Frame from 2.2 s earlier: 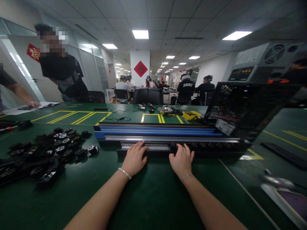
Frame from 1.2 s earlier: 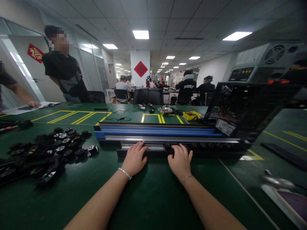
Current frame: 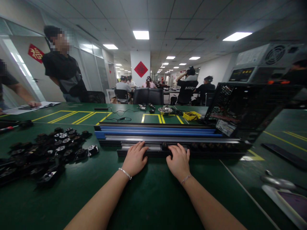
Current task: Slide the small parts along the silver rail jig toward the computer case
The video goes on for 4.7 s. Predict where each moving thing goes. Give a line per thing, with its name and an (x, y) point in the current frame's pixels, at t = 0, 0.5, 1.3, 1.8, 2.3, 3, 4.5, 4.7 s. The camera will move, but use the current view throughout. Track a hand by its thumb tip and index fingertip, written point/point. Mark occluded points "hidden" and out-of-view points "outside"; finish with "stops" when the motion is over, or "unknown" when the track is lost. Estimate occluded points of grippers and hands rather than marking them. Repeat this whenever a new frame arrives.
black plastic socket module: (165, 146) (162, 146) (160, 147) (158, 146) (155, 146) (152, 146) (148, 146) (147, 146)
right hand: (171, 156)/(168, 148) (170, 156)/(166, 148) (166, 158)/(163, 148) (164, 160)/(161, 148) (161, 160)/(159, 148) (159, 161)/(157, 148) (161, 161)/(160, 148) (161, 161)/(160, 148)

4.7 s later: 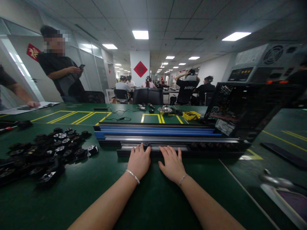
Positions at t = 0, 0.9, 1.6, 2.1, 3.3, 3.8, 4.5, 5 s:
black plastic socket module: (147, 146) (142, 145) (139, 145) (137, 145) (131, 144) (128, 144) (124, 143) (121, 143)
left hand: (148, 155)/(150, 148) (149, 153)/(148, 145) (146, 149)/(144, 146) (144, 150)/(143, 146) (138, 151)/(137, 146) (136, 150)/(134, 146) (132, 149)/(131, 146) (129, 147)/(127, 147)

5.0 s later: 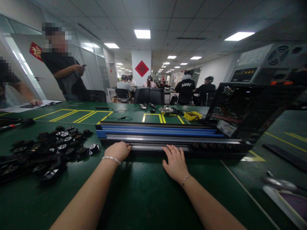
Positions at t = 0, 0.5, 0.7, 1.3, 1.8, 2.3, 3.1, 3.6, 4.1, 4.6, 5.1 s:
black plastic socket module: (123, 142) hidden hidden hidden (94, 140) stops
black plastic socket module: (196, 146) (196, 146) (196, 146) (196, 146) (196, 146) (196, 146) (191, 145) (188, 145) (186, 146) (185, 146) (183, 146)
left hand: (130, 146)/(129, 146) (127, 146)/(126, 146) (126, 145)/(124, 147) (116, 145)/(109, 150) (105, 144)/(97, 147) (129, 138)/(126, 131) (150, 157)/(151, 147) stops
right hand: (166, 160)/(163, 148) (166, 160)/(163, 148) (166, 160)/(163, 148) (166, 159)/(163, 148) (166, 159)/(164, 148) (176, 150)/(179, 140) (183, 150)/(190, 140) (184, 150)/(191, 140) (183, 150)/(190, 141) (183, 150)/(189, 144) (182, 150)/(187, 143)

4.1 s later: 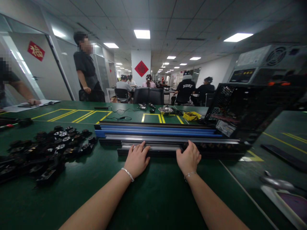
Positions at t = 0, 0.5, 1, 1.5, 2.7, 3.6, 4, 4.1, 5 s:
black plastic socket module: (185, 146) (184, 146) (182, 146) (181, 146) (175, 146) (172, 147) (171, 146) (170, 146) (167, 146)
right hand: (182, 150)/(189, 141) (182, 150)/(189, 144) (181, 150)/(186, 143) (181, 150)/(184, 143) (178, 151)/(178, 143) (177, 152)/(175, 144) (176, 152)/(174, 145) (176, 152)/(174, 145) (173, 153)/(170, 146)

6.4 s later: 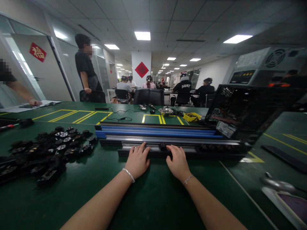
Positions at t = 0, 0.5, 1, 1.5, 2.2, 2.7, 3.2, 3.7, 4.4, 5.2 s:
black plastic socket module: (163, 147) (162, 147) (160, 147) (158, 147) (155, 147) (154, 147) (155, 147) (154, 147) (152, 147) (150, 146)
left hand: (148, 159)/(151, 148) (148, 159)/(151, 148) (149, 159)/(153, 149) (150, 161)/(158, 150) (151, 162)/(158, 150) (152, 162)/(158, 149) (153, 162)/(158, 149) (154, 161)/(159, 148) (153, 161)/(157, 148) (155, 161)/(154, 146)
right hand: (170, 156)/(166, 147) (169, 157)/(164, 148) (167, 159)/(162, 148) (166, 160)/(162, 147) (162, 163)/(159, 147) (163, 164)/(157, 148) (166, 161)/(163, 147) stops

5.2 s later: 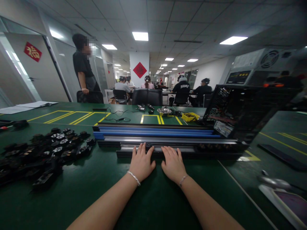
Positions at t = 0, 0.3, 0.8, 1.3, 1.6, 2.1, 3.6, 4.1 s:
black plastic socket module: (149, 146) (147, 146) (144, 146) (142, 145) (140, 145) (138, 145) (131, 145) (129, 145)
left hand: (154, 161)/(153, 147) (153, 158)/(151, 146) (150, 153)/(148, 146) (147, 151)/(146, 147) (146, 150)/(145, 147) (144, 150)/(144, 147) (137, 150)/(137, 149) (135, 150)/(134, 148)

